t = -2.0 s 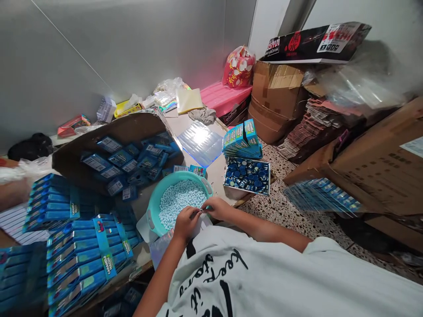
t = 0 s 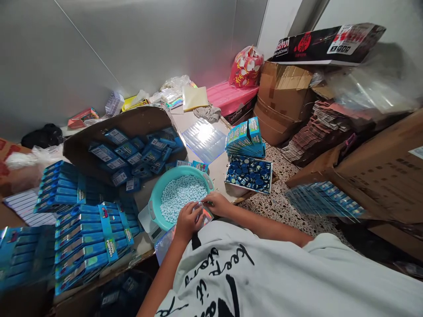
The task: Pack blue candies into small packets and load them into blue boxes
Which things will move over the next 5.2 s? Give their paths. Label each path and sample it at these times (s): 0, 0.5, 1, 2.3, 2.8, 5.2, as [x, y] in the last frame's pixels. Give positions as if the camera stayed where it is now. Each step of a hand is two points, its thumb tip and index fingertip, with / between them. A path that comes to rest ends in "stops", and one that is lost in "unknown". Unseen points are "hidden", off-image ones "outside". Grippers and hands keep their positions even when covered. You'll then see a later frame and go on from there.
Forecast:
holographic sticker sheet with white backing: [174, 236] [174, 238] [175, 238] [139, 209] [109, 215] [109, 215]
blue card of candy boxes: [85, 243] [85, 243] [85, 243] [85, 243] [85, 243] [28, 267]
holographic sticker strip: hidden hidden hidden [42, 227] [49, 215] [51, 224]
left hand: [202, 214]/[204, 208] [203, 219]/[205, 213] [205, 223]/[207, 222] [30, 231]/[32, 228] [33, 218]/[45, 213] [31, 253]/[50, 239]
right hand: [204, 205]/[201, 204] [205, 204]/[200, 204] [205, 204]/[201, 203] [127, 189]/[118, 188] [39, 218]/[60, 204] unknown

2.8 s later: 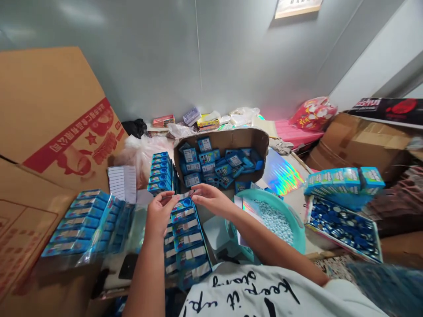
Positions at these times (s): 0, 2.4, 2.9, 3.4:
blue card of candy boxes: [189, 242] [161, 239] [166, 241] [166, 241]
blue card of candy boxes: [159, 172] [159, 172] [161, 171] [171, 158]
holographic sticker strip: [183, 195] [163, 202] hidden hidden
left hand: [181, 194]/[174, 192] [153, 224]/[153, 216] [153, 169]/[159, 169] [165, 180]/[166, 171]

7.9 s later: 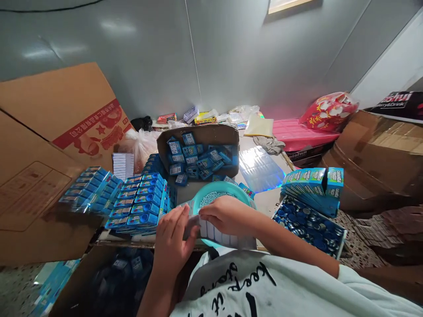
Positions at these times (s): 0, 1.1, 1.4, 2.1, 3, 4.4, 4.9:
holographic sticker sheet with white backing: [219, 232] [198, 235] [206, 235] [207, 230] [225, 217] [225, 217] [219, 217]
holographic sticker strip: hidden hidden hidden [184, 231] [126, 226] [135, 218] [135, 217]
left hand: [195, 225]/[192, 209] [180, 230]/[178, 224] [180, 235]/[177, 220] [179, 244]/[182, 235] [126, 238]/[130, 228] [137, 216]/[133, 213] [141, 221]/[141, 218]
right hand: [205, 217]/[207, 223] [206, 223]/[200, 221] [208, 225]/[205, 227] [209, 223]/[205, 224] [160, 219]/[157, 207] [164, 219]/[169, 218] [205, 209]/[206, 206]

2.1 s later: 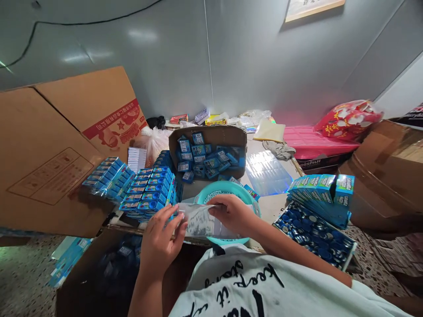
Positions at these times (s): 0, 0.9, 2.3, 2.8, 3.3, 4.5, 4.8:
holographic sticker sheet with white backing: [208, 222] [227, 214] [227, 214] [221, 212] [209, 202] [214, 213] [201, 191]
holographic sticker strip: [188, 207] [140, 200] [146, 201] stops
holographic sticker strip: hidden hidden hidden hidden hidden [177, 184] [167, 185]
left hand: [183, 225]/[186, 217] [139, 214]/[141, 208] [147, 201]/[144, 199] [151, 205]/[151, 201] [191, 197]/[196, 193] [165, 179]/[171, 184] [155, 187]/[160, 187]
right hand: [211, 211]/[207, 212] [167, 203]/[166, 193] [170, 208]/[174, 208] [209, 204]/[209, 201] [199, 197]/[197, 199] [217, 205]/[218, 204] [182, 187]/[183, 185]

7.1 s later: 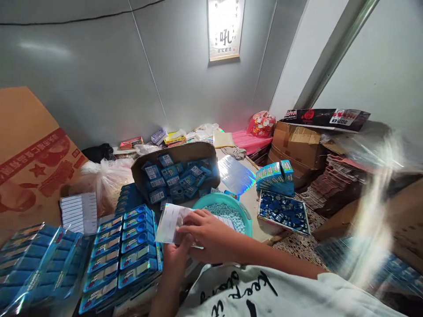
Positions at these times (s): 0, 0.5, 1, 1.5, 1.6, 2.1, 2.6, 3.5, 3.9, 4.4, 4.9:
holographic sticker sheet with white backing: [192, 226] [198, 234] [205, 242] [202, 241] [195, 234] [212, 235] [214, 234] [219, 231] [217, 229] [215, 228] [212, 230]
left hand: [186, 229]/[182, 219] [175, 230]/[142, 223] [170, 245]/[175, 230] [170, 245]/[176, 234] [172, 248]/[176, 242] [126, 251]/[123, 253] [127, 243]/[129, 244] [120, 246]/[116, 238] [151, 257]/[157, 254] [202, 225]/[208, 215] [199, 238]/[204, 237]
right hand: [190, 247]/[179, 234] [203, 223]/[205, 229] [200, 228]/[204, 237] [198, 228]/[202, 237] [198, 220]/[202, 228] [213, 226]/[210, 225] [139, 236]/[144, 227] [150, 241]/[160, 237] unknown

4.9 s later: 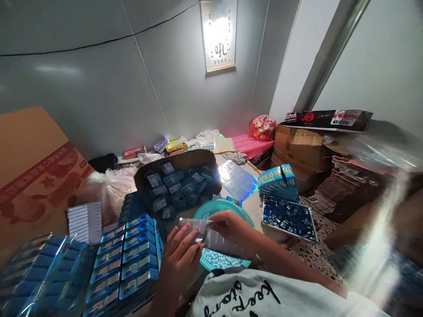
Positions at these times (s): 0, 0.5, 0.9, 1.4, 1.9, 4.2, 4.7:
holographic sticker sheet with white backing: [213, 238] [224, 243] [224, 243] [224, 243] [221, 234] [201, 247] [217, 239]
holographic sticker strip: hidden [135, 244] [135, 231] [138, 237] stops
left hand: [198, 246]/[203, 245] [130, 242]/[126, 243] [130, 233]/[129, 236] [134, 236]/[126, 232] [136, 240]/[135, 235] [198, 255]/[201, 251] [126, 243]/[123, 244]
right hand: [211, 226]/[215, 232] [183, 226]/[183, 213] [143, 232]/[143, 228] [147, 235]/[151, 227] [202, 224]/[195, 215] [209, 233]/[212, 242] [217, 228]/[216, 231]

